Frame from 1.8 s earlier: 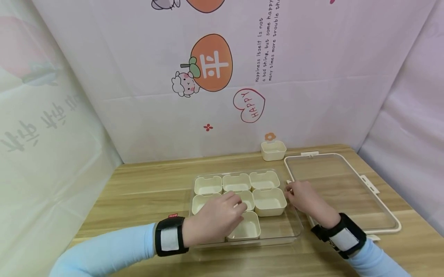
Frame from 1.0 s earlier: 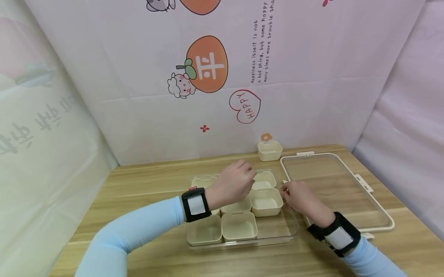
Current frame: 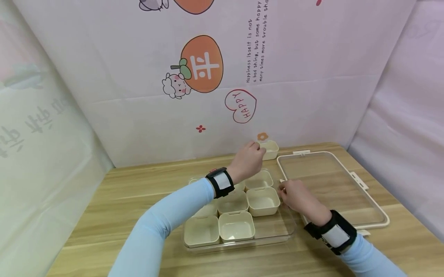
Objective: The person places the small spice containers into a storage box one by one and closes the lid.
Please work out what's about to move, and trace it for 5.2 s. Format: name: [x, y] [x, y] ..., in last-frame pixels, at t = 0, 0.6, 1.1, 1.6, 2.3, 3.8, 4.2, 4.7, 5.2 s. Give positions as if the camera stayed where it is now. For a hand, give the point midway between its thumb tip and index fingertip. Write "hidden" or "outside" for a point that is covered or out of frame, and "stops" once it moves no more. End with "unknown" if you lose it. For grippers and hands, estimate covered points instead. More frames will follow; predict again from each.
small cream spice container: [269, 149] [269, 149] [269, 149] [269, 149] [271, 148] [270, 148] [272, 146] [269, 150] [264, 157]
left hand: [265, 155] [269, 149] [268, 148] [269, 149] [268, 151] [268, 149] [269, 148] [264, 155] [258, 165]

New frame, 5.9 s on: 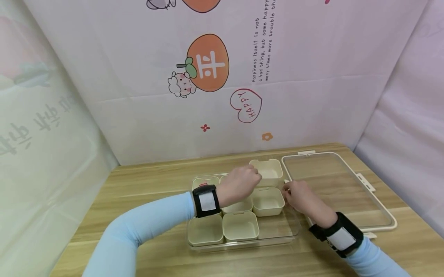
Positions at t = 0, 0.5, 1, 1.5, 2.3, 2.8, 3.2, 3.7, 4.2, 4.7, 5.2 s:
small cream spice container: [267, 172] [267, 180] [270, 190] [272, 199] [278, 213] [280, 219] stops
left hand: [257, 180] [256, 187] [256, 197] [257, 206] [263, 223] [265, 229] [268, 231] [270, 234] [273, 234] [271, 237] [270, 239]

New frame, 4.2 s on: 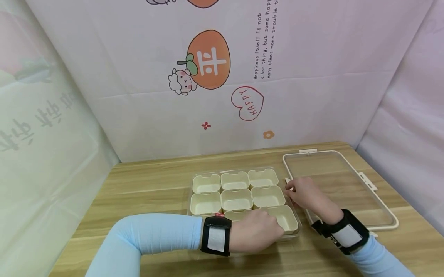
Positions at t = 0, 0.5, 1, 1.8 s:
left hand: [274, 234] [272, 237] [271, 238] [251, 223]
right hand: [289, 192] [289, 193] [289, 192] [296, 184]

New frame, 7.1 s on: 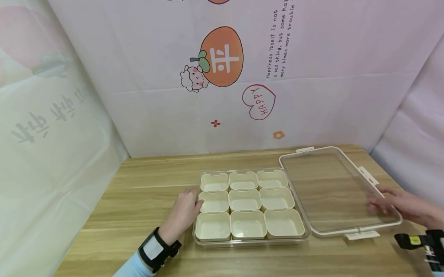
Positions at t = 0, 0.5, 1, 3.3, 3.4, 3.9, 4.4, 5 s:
clear lid with cream rim and latches: [336, 189] hidden hidden hidden [343, 177] [332, 177] [321, 178] [310, 180]

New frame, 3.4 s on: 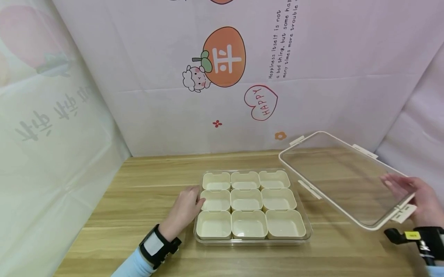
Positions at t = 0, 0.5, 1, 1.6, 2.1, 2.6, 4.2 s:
clear lid with cream rim and latches: [344, 178] [334, 179] [323, 179] [311, 181] [304, 184] [297, 188] [272, 193]
left hand: [207, 200] [206, 200] [206, 195] [205, 195] [204, 198] [204, 198] [198, 203]
right hand: [401, 177] [389, 173] [375, 170] [360, 167] [351, 166] [342, 166] [310, 167]

